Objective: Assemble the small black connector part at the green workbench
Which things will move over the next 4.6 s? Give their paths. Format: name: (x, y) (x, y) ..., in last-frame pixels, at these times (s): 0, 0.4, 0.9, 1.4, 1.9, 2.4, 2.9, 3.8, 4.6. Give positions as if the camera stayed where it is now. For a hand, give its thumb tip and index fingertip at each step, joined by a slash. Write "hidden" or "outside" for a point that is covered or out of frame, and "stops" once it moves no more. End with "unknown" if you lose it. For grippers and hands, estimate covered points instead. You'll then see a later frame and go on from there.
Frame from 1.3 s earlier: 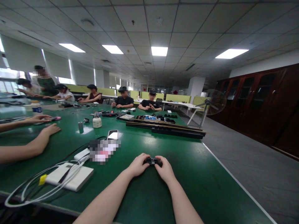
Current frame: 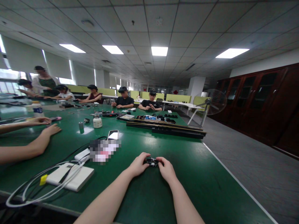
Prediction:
small black connector piece with silver tip: (156, 162) (156, 162) (157, 164) (157, 164) (157, 163) (160, 159) (164, 156) (165, 156) (161, 160)
right hand: (160, 163)/(155, 159) (160, 163)/(155, 160) (154, 166)/(153, 161) (155, 167)/(153, 162) (155, 164)/(154, 161) (159, 160)/(158, 156) (162, 157)/(161, 152) (164, 156)/(163, 151) (159, 160)/(159, 157)

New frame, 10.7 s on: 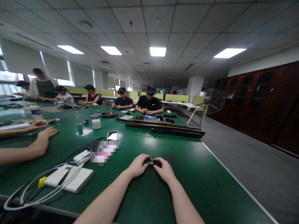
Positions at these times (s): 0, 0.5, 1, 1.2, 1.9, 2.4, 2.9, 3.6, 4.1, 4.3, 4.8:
small black connector piece with silver tip: (157, 163) (157, 164) (157, 165) (157, 164) (158, 162) (160, 160) (162, 158) (165, 156) stops
right hand: (155, 166)/(154, 160) (154, 166)/(153, 159) (154, 167)/(153, 162) (154, 167)/(153, 162) (156, 162)/(154, 159) (158, 161)/(157, 156) (160, 158)/(160, 154) (163, 156)/(163, 152) stops

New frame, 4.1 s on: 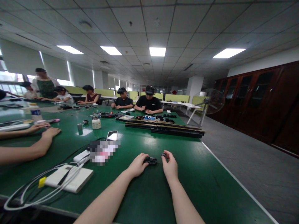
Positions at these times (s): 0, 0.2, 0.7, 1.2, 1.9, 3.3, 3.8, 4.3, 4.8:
small black connector piece with silver tip: (165, 156) (165, 156) (166, 156) (165, 155) (165, 156) (157, 161) (156, 163) stops
right hand: (163, 156)/(164, 152) (163, 156)/(164, 151) (164, 156)/(164, 151) (164, 156)/(164, 152) (164, 156)/(164, 151) (154, 163)/(153, 159) (154, 166)/(152, 162) stops

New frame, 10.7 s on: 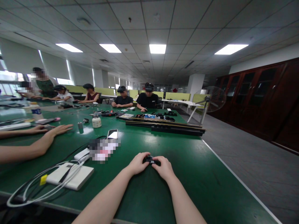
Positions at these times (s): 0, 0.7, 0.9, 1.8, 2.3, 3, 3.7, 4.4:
small black connector piece with silver tip: (156, 162) (156, 162) (156, 162) (156, 161) (158, 157) (161, 154) stops
right hand: (154, 165)/(152, 159) (153, 165)/(152, 160) (153, 164)/(152, 160) (154, 163)/(152, 160) (157, 157)/(156, 154) (160, 155)/(159, 151) stops

